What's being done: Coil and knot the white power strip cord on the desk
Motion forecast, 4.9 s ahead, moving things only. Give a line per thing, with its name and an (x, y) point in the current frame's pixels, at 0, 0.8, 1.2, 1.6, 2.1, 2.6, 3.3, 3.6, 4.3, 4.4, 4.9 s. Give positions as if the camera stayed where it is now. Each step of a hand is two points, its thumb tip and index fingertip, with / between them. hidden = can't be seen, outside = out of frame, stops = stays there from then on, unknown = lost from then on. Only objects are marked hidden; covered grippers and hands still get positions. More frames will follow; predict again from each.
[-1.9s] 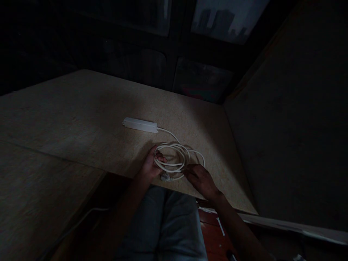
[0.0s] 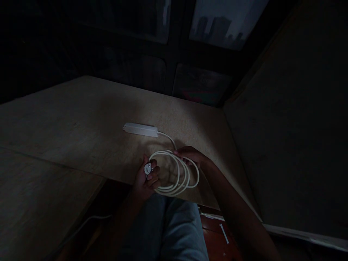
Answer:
white power strip with cord: (141, 130) (160, 133) (163, 134) (164, 134) (162, 134) (161, 135) (161, 134) (164, 134) stops
left hand: (146, 158)/(153, 168) (120, 146)/(125, 158) (157, 150)/(155, 163) (177, 149)/(174, 171) (180, 144)/(181, 174) (179, 141)/(182, 167) (175, 162)/(175, 172) (174, 151)/(175, 163) (173, 152)/(179, 162) (175, 154)/(178, 163) (186, 153)/(183, 160)
right hand: (173, 153)/(179, 158) (202, 166)/(202, 168) (204, 171)/(204, 166) (179, 183)/(181, 148) (181, 182)/(169, 165) (173, 177)/(165, 171) (192, 165)/(193, 166) (195, 171)/(196, 174) (190, 176)/(189, 176) (189, 177)/(188, 175) (186, 174)/(183, 171)

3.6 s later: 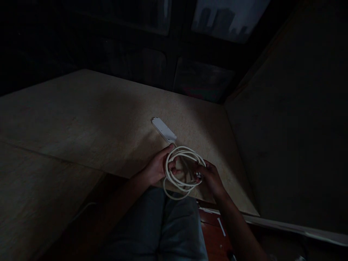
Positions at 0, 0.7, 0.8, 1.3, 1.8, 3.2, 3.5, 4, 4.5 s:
white power strip with cord: (164, 130) (165, 130) (165, 130) (164, 130) (165, 132) (171, 134) (171, 134) (171, 132) (179, 132)
left hand: (174, 146)/(175, 158) (173, 148)/(179, 158) (175, 150)/(178, 159) (186, 149)/(183, 156) (176, 154)/(179, 153) (158, 153)/(154, 159) (160, 154)/(157, 163) (176, 166)/(170, 153) (169, 156)/(171, 155)
right hand: (194, 167)/(196, 170) (190, 172)/(188, 172) (189, 173)/(188, 171) (186, 169)/(182, 166) (184, 167)/(183, 167) (195, 173)/(199, 169) (195, 175)/(199, 170) (195, 169)/(198, 163) (190, 169)/(190, 164)

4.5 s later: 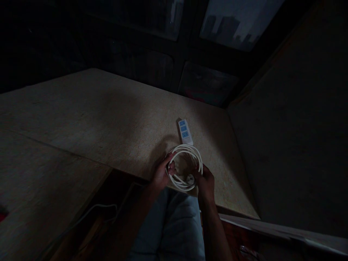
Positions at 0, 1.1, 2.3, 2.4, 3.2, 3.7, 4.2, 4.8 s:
white power strip with cord: (185, 132) (187, 133) (231, 145) (233, 145) (235, 151) stops
left hand: (174, 155)/(175, 154) (174, 148)/(166, 147) (210, 153)/(213, 153) (213, 154)/(215, 154) (183, 152)/(186, 151) (163, 152)/(164, 149) stops
right hand: (193, 168)/(193, 164) (187, 156)/(193, 147) (224, 165)/(224, 153) (226, 166)/(225, 154) (207, 177)/(200, 175) (181, 171)/(179, 174) (180, 172)/(178, 174) (180, 174)/(178, 176)

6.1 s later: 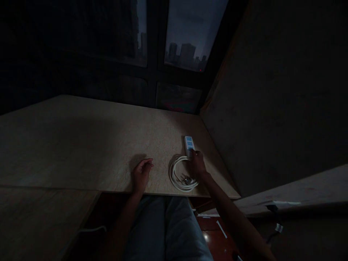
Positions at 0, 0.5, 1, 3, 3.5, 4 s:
white power strip with cord: (189, 146) (148, 147) (150, 147) (141, 142) stops
left hand: (151, 163)/(151, 160) (144, 163)/(146, 160) (154, 166)/(155, 161) (108, 158)/(97, 150) (154, 163)/(155, 158) (145, 169)/(148, 170)
right hand: (189, 161)/(191, 149) (158, 162)/(152, 148) (170, 168)/(169, 165) unknown

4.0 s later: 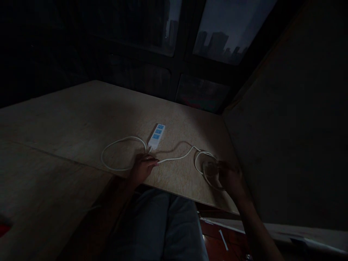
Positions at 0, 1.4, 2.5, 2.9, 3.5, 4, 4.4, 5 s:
left hand: (156, 162)/(159, 164) (169, 165)/(172, 168) (170, 170)/(174, 173) (172, 171)/(174, 176) (174, 172)/(175, 173) (174, 174)/(176, 169) (173, 171)/(176, 170) (166, 166)/(168, 165)
right hand: (219, 170)/(213, 164) (177, 169)/(172, 168) (178, 175)/(176, 179) (180, 174)/(176, 176) (182, 174)/(178, 171) (181, 174)/(176, 170) (178, 173)/(174, 168) (202, 171)/(202, 158)

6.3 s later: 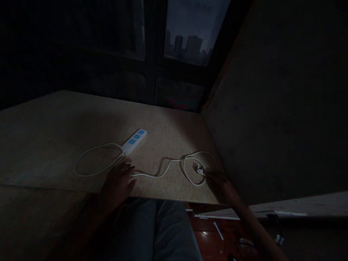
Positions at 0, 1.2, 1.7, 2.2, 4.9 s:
white power strip with cord: (134, 141) (137, 137) (125, 143) (119, 143) (91, 150)
left hand: (135, 178)/(137, 170) (121, 145)/(131, 143) (202, 178)/(204, 164) (200, 140)/(200, 110) (120, 156)/(120, 137)
right hand: (215, 182)/(205, 174) (221, 177)/(221, 176) (202, 176)/(198, 172) (159, 171)/(158, 168) unknown

